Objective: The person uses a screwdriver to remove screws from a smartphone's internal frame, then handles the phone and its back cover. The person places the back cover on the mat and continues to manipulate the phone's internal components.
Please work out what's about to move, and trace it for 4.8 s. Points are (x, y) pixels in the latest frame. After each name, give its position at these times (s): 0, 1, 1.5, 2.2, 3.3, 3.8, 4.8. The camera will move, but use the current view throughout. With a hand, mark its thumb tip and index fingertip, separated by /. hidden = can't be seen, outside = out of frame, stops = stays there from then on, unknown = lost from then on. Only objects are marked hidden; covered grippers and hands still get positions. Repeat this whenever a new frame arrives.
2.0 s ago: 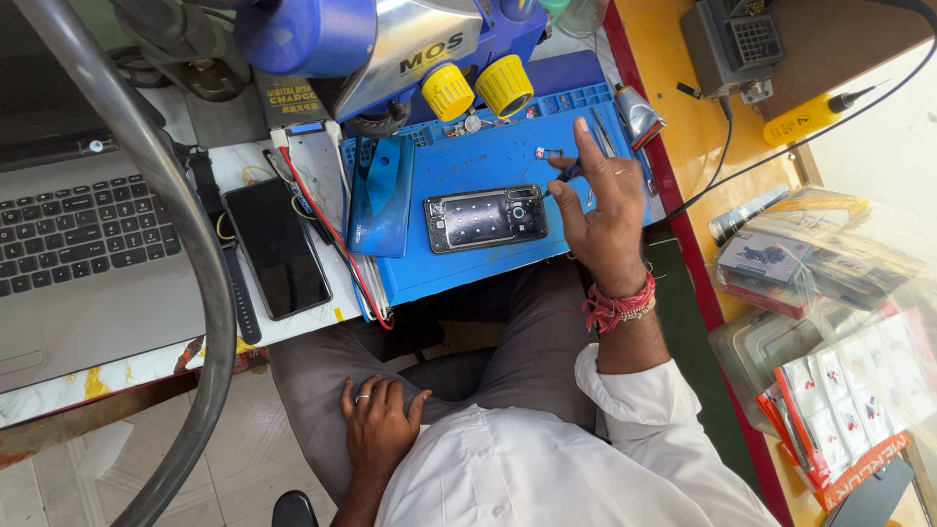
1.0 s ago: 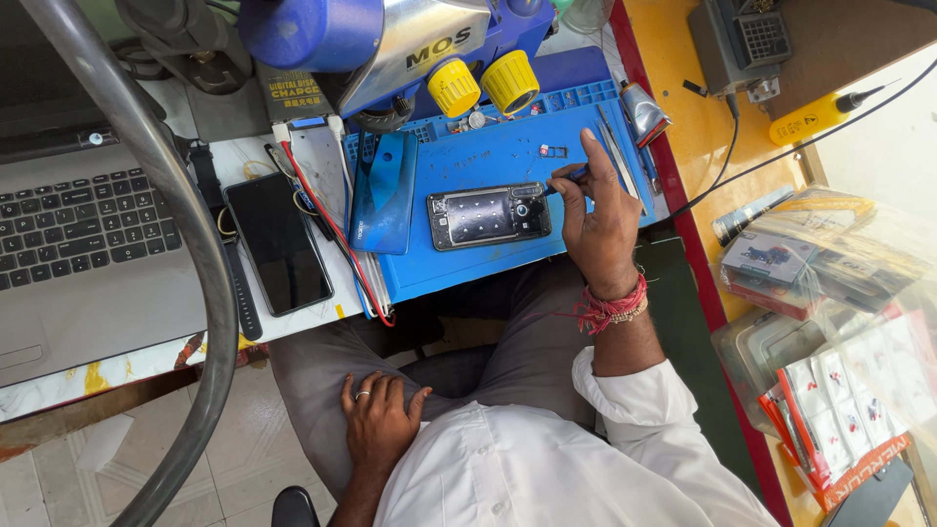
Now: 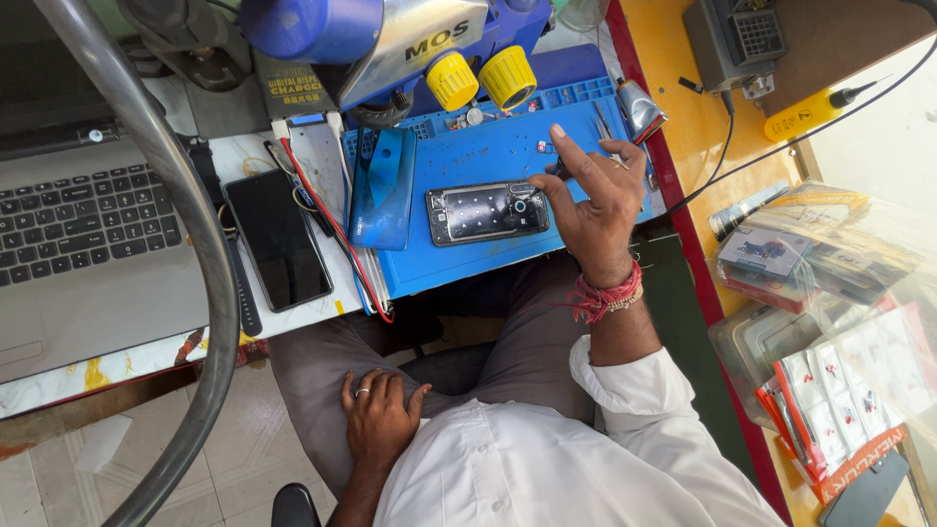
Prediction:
dark blue precision screwdriver: (558, 171) (554, 181) (559, 174) (555, 180) (578, 154) (582, 154) (594, 186)
right hand: (532, 176)/(552, 133) (548, 168)/(560, 131) (545, 173)/(561, 130) (542, 172)/(556, 134) (558, 155)/(616, 110) (566, 158)/(626, 115) (568, 192)/(627, 146)

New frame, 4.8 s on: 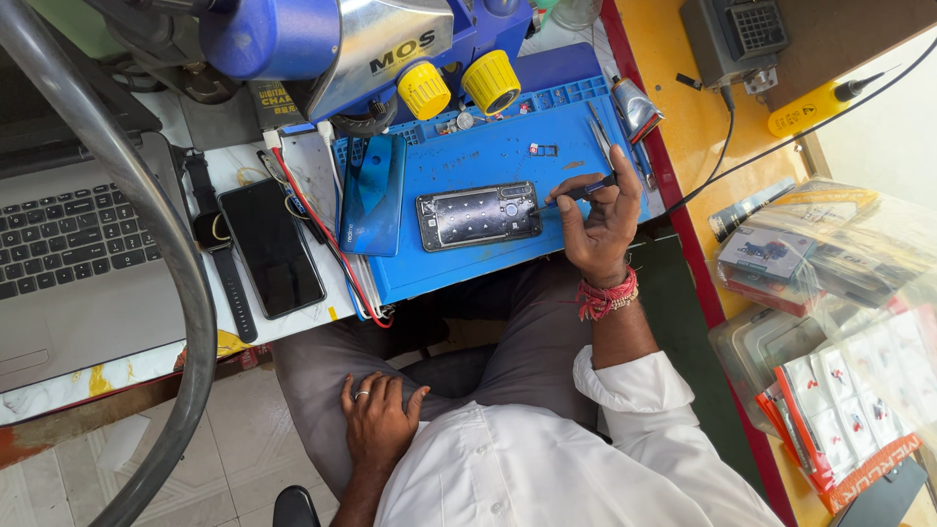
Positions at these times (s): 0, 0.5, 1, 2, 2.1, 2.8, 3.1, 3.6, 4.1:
dark blue precision screwdriver: (586, 189) (586, 189) (586, 188) (603, 187) (603, 196) (600, 223) (594, 231) (591, 239) (594, 242)
left hand: (425, 389)/(397, 384) (424, 390)/(397, 385) (444, 374)/(431, 358) (534, 255)/(520, 236) (515, 245)/(520, 232) (509, 248)/(521, 249) stops
right hand: (560, 195)/(618, 147) (562, 192)/(617, 148) (562, 192)/(619, 148) (578, 189)/(643, 144) (586, 200)/(649, 150) (579, 230)/(647, 174) (571, 238)/(645, 188) (565, 240)/(639, 201) (567, 240)/(642, 209)

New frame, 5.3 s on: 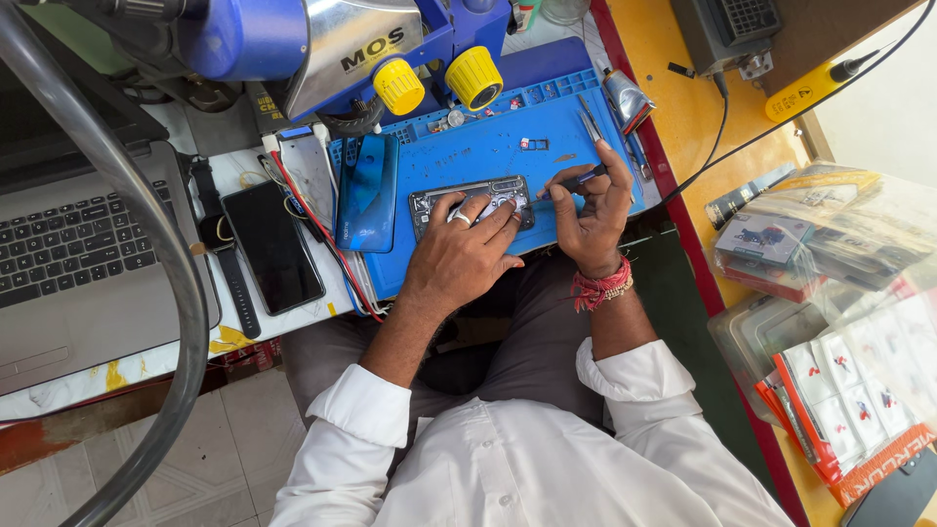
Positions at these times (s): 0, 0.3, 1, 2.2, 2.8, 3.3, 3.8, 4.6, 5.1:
dark blue precision screwdriver: (575, 181) (569, 184) (553, 192) (556, 192) (555, 189) (548, 189) (544, 189) (544, 189) (544, 198)
left hand: (522, 268)/(514, 222) (522, 270)/(515, 224) (525, 275)/(517, 221) (524, 276)/(518, 220) (524, 276)/(517, 220) (525, 276)/(516, 219) (524, 275)/(516, 217) (514, 258)/(489, 240) (503, 262)/(487, 242)
right hand: (554, 185)/(602, 144) (547, 184)/(591, 144) (542, 188)/(567, 153) (545, 189)/(571, 154) (543, 188)/(567, 154) (528, 191)/(546, 154) (537, 190)/(548, 152) (518, 202)/(544, 144) (519, 201)/(542, 157)

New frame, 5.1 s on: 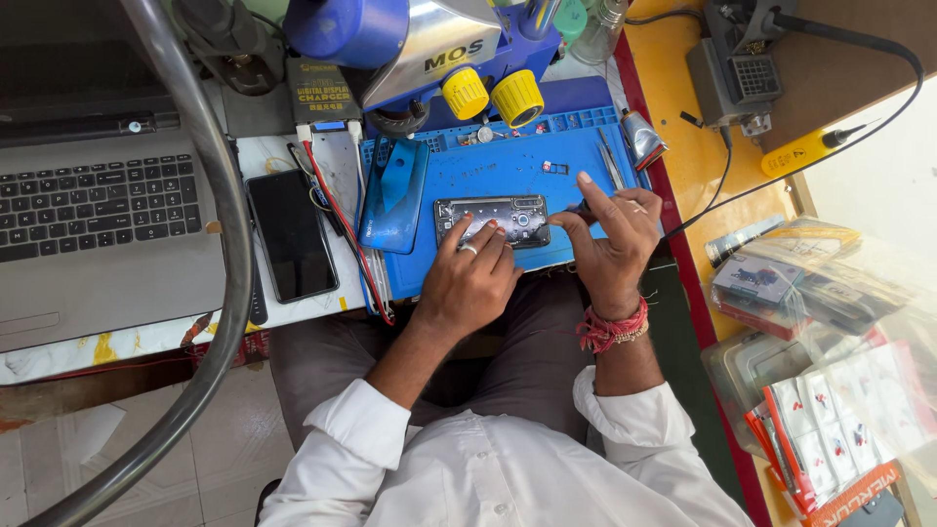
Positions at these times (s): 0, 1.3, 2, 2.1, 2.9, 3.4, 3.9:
dark blue precision screwdriver: (575, 212) (578, 205) (591, 151) (592, 152) (549, 190) (497, 223) (494, 224)
left hand: (521, 271)/(508, 250) (396, 386)/(377, 379) stops
right hand: (549, 213)/(580, 173) (564, 201)/(585, 163) (571, 153)/(631, 109) (572, 153)/(631, 110) (528, 197)/(591, 153) (479, 231)/(515, 184) (477, 232)/(511, 189)

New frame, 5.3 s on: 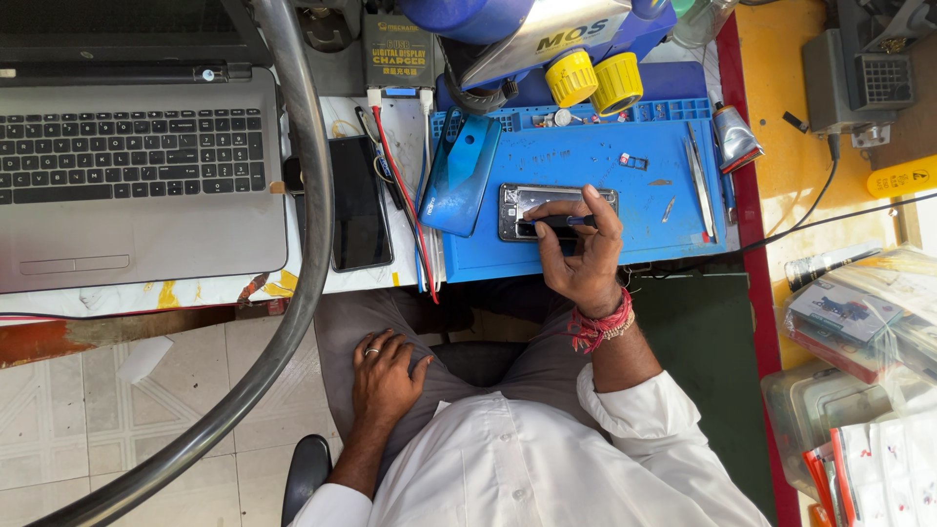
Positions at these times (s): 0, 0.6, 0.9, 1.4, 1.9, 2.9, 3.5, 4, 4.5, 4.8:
dark blue precision screwdriver: (562, 221) (562, 220) (560, 221) (541, 217) (535, 214) (539, 206) hidden hidden (652, 165) (666, 151)
opened smartphone with exposed internal frame: (558, 215) (558, 215) (558, 215) (558, 215) (558, 215) (558, 215) (558, 215) (556, 211) (571, 211) (583, 217)
left hand: (427, 357)/(408, 347) (427, 357)/(408, 347) (427, 356)/(408, 346) (427, 355)/(408, 346) (428, 356)/(409, 346) (428, 355)/(410, 345) (480, 363)/(473, 333) (564, 293)/(573, 257) (595, 309)/(602, 236) (602, 304)/(616, 230)
right hand: (542, 220)/(587, 186) (542, 219)/(589, 186) (541, 220)/(586, 185) (515, 216)/(524, 172) (528, 201)/(529, 162) (523, 204)/(531, 166) (521, 214)/(530, 164) (514, 216)/(522, 171) (628, 163)/(687, 125) (652, 147)/(710, 112)

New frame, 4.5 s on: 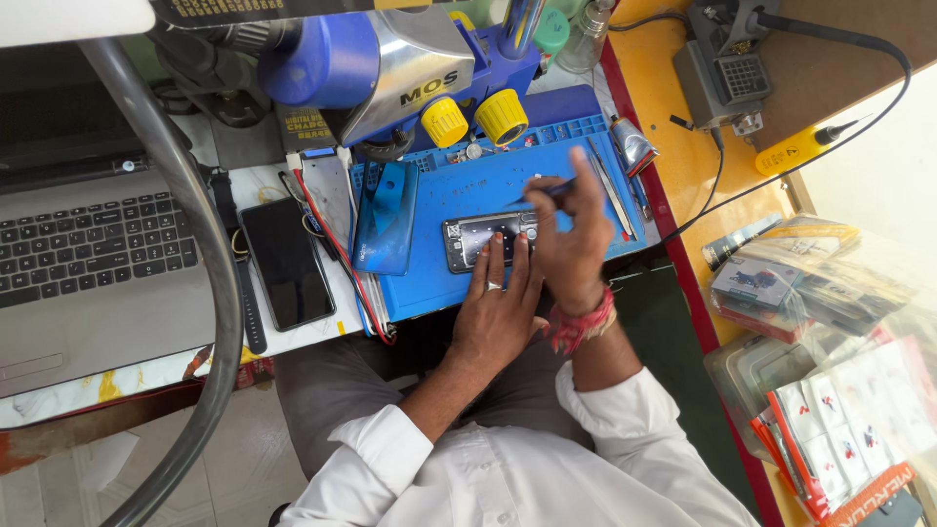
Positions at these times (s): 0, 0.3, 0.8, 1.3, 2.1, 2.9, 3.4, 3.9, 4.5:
dark blue precision screwdriver: (550, 192) (567, 176) (563, 177) (565, 179) (512, 236) (513, 237) (512, 238) (510, 239) (503, 245)
left hand: (544, 329)/(535, 259) (549, 323)/(544, 252) (550, 332)/(544, 258) (485, 335)/(459, 292) (495, 338)/(464, 297) stops
right hand: (532, 192)/(569, 153) (556, 174)/(592, 137) (553, 172)/(584, 138) (553, 177)/(589, 142) (497, 234)/(536, 197) (496, 234)/(537, 196) (497, 235)/(536, 199) (496, 237)/(535, 201) (486, 241)/(520, 208)

